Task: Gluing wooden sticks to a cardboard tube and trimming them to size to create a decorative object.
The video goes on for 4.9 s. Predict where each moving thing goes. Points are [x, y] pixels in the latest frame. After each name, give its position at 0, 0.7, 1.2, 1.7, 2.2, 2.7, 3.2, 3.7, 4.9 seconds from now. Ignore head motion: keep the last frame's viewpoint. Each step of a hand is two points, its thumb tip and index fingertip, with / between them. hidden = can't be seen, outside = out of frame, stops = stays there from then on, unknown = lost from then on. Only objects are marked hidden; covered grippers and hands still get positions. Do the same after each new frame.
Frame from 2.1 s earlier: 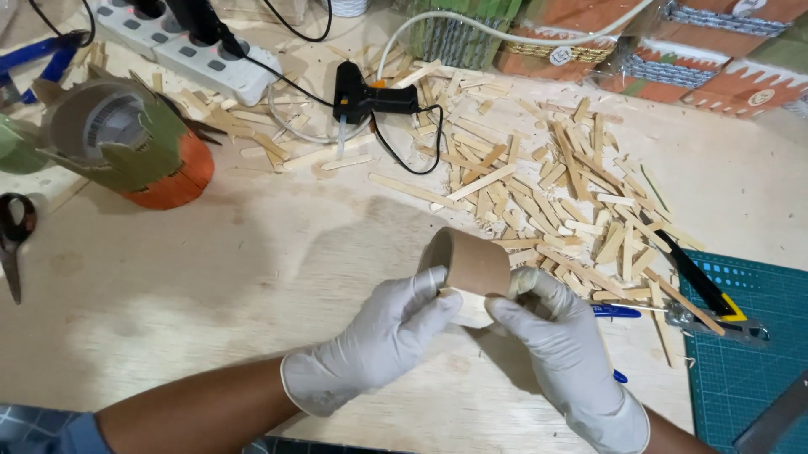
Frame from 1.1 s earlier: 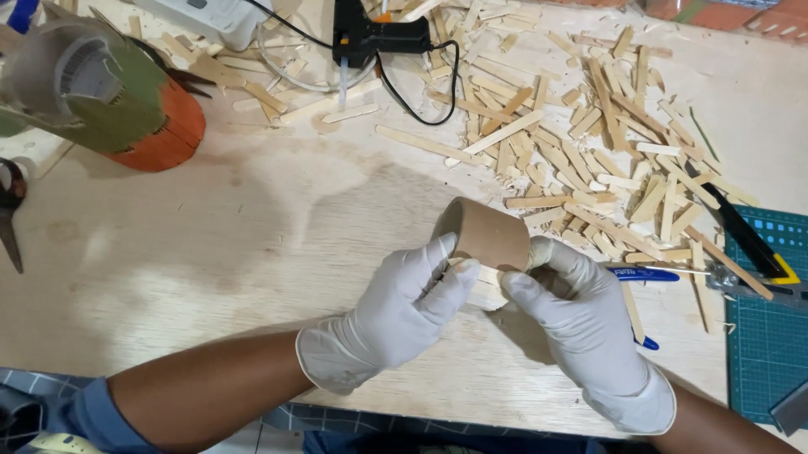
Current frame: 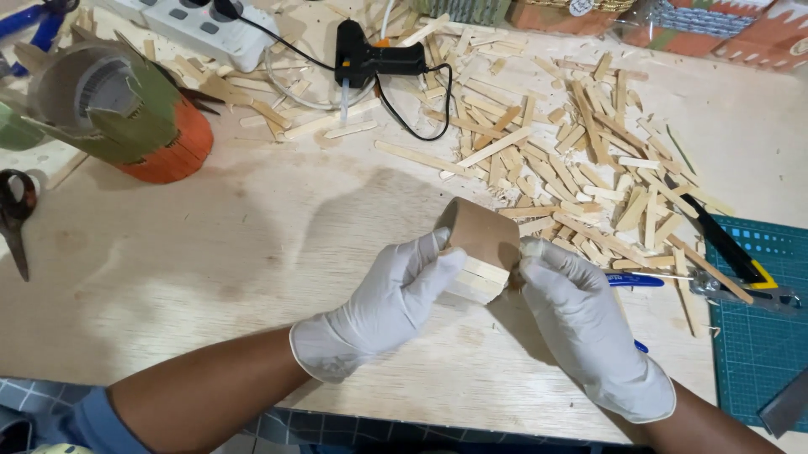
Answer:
cardboard tube with glued sticks: [478, 250] [474, 244] [423, 197] [430, 205] [420, 192] [465, 241] [408, 198] [401, 237] [414, 216]
left hand: [458, 253]/[443, 281] [465, 272]/[475, 240] [387, 168]/[423, 186] [425, 192]/[425, 193] [454, 225]/[413, 232] [463, 258]/[438, 257] [436, 219]/[424, 209] [404, 180]/[417, 199] [370, 155]/[398, 139]
right hand: [527, 264]/[516, 259] [506, 289]/[511, 250] [520, 259]/[501, 243] [530, 251]/[511, 247] [521, 261]/[506, 257] [469, 284]/[468, 254] [741, 170]/[726, 187] [676, 174]/[674, 177] [641, 183]/[637, 186]

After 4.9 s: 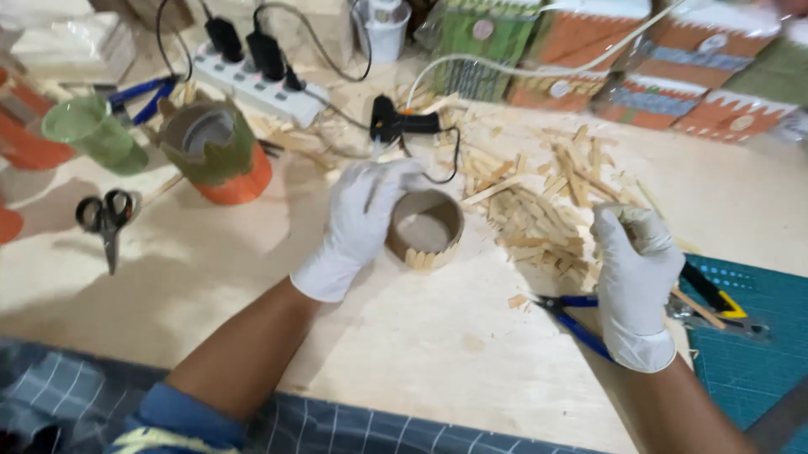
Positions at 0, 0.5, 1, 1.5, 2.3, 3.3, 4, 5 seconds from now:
cardboard tube with glued sticks: [424, 230] [424, 230] [423, 223] [420, 213] [441, 270] [448, 274] stops
blue-handled flush cutters: [573, 314] [573, 314] [573, 314] [573, 314] [573, 314] [573, 314] [586, 298] [581, 298]
left hand: [397, 177]/[417, 169] [392, 160]/[408, 155] [420, 190]/[420, 175] [413, 183]/[412, 168] [445, 239]/[447, 225] [486, 186]/[484, 188] [481, 189]/[482, 187] [487, 178]/[488, 166]
right hand: [603, 211]/[601, 214] [595, 203]/[582, 217] [577, 213]/[569, 224] [571, 212]/[564, 222] [620, 199]/[609, 204] [606, 325]/[617, 291] [575, 322]/[606, 273] [576, 222]/[593, 212]

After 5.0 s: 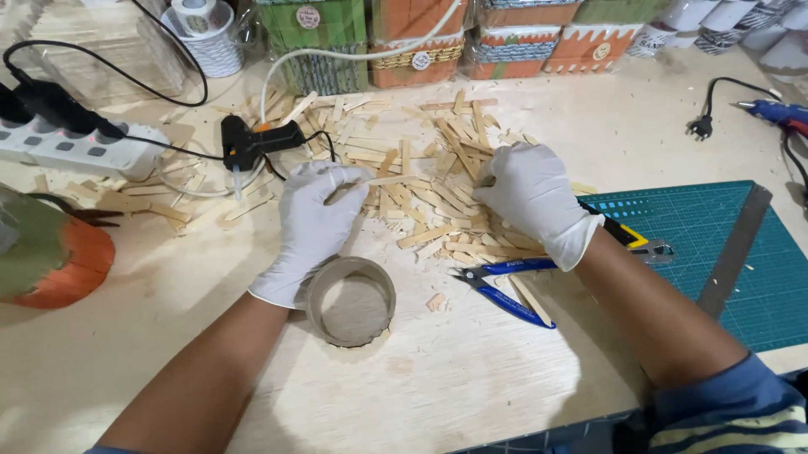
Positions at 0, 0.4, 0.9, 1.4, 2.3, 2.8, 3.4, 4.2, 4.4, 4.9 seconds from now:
cardboard tube with glued sticks: [351, 303] [351, 303] [351, 303] [351, 303] [351, 303] [351, 303] [351, 303] [357, 287] [417, 320] [454, 344]
long pale wooden stick: [385, 180] [397, 185] [391, 215] stops
pointed wooden stick: hidden [476, 180] [462, 201] [417, 201] [410, 210] [407, 199] [428, 195] [493, 323] [485, 334] [470, 357]
left hand: [368, 184]/[364, 171] [382, 201]/[381, 184] [375, 194]/[379, 175] [397, 209]/[395, 192] [401, 205]/[409, 191] [401, 199]/[398, 197] [428, 217]/[436, 236] [400, 336]/[375, 311] [445, 369]/[416, 343] [470, 381]/[477, 369]
right hand: [478, 198]/[491, 183] [472, 175]/[472, 172] [458, 194]/[448, 170] [428, 199]/[441, 190] [427, 201]/[427, 213] [415, 210]/[411, 224] [509, 320]/[528, 246] [501, 356]/[505, 334] [495, 360]/[500, 354] [491, 380]/[501, 384]

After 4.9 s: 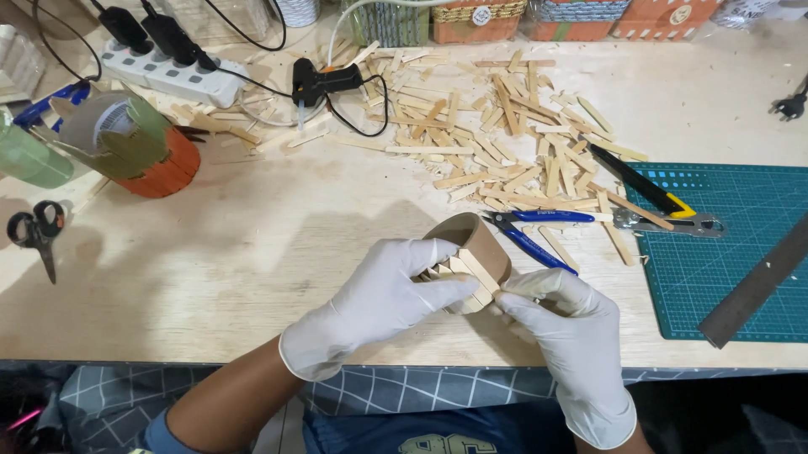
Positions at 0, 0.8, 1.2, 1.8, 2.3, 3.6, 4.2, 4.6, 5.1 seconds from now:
cardboard tube with glued sticks: [467, 261] [456, 254] [449, 230] [410, 169] [407, 176] [408, 181] [408, 185] [413, 185] [346, 157]
blue-handled flush cutters: [526, 228] [526, 228] [526, 230] [538, 222] [474, 248] [463, 244] [472, 261] [474, 261] [508, 237]
pointed wooden stick: [478, 271] [463, 270] [459, 236] [415, 174] [414, 185] [420, 197] [423, 206] [437, 212] [469, 185]
left hand: [474, 288]/[483, 281] [449, 257]/[458, 271] [441, 229]/[447, 227] [399, 174]/[406, 183] [392, 190]/[406, 188] [400, 202]/[407, 218] [403, 207]/[413, 214] [408, 217]/[414, 200] [380, 176]/[367, 171]
right hand: [496, 296]/[505, 300] [497, 290]/[500, 284] [525, 254]/[564, 202] [525, 248]/[565, 211] [488, 258]/[462, 251] [465, 260]/[447, 271] [469, 278]/[467, 293] [468, 275]/[460, 284] [498, 250]/[496, 263]

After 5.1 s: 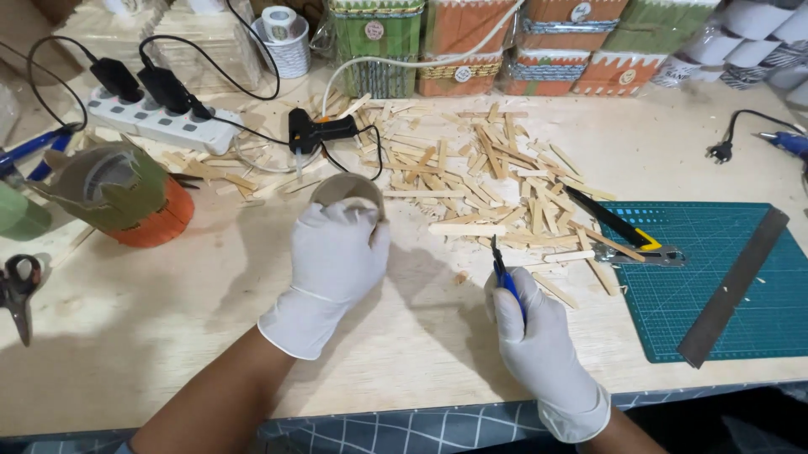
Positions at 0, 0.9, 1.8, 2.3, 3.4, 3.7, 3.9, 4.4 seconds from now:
blue-handled flush cutters: [505, 277] [481, 255] [473, 267] stops
pointed wooden stick: [466, 230] [439, 228] [428, 242] [428, 244] stops
left hand: [380, 222]/[366, 218] [430, 233]/[435, 225] [431, 247]/[438, 232] [433, 251]/[438, 236] [435, 248]/[438, 238] [434, 249]/[438, 242] [430, 246]/[435, 241] [434, 251]/[440, 242]
right hand: [498, 291]/[495, 303] [480, 270]/[470, 240] [477, 277]/[481, 281] [477, 283]/[465, 259] [481, 280]/[464, 258] [481, 281]/[469, 259] [486, 278]/[484, 276] [485, 282]/[481, 285]

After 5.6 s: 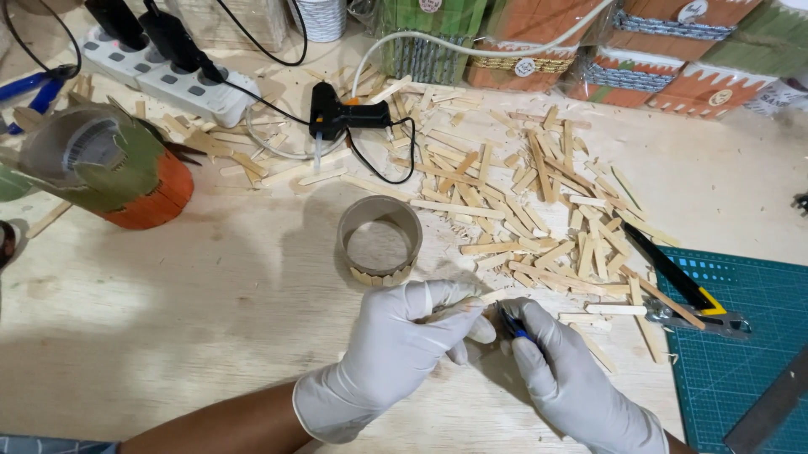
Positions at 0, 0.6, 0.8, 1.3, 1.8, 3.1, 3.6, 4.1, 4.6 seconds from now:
right hand: [517, 338]/[499, 325] [513, 337]/[494, 323] [513, 336]/[506, 350] [512, 334]/[502, 345] [505, 338]/[498, 329] [519, 337]/[515, 333] [518, 336]/[509, 313] [517, 334]/[505, 329] [514, 335]/[511, 346]

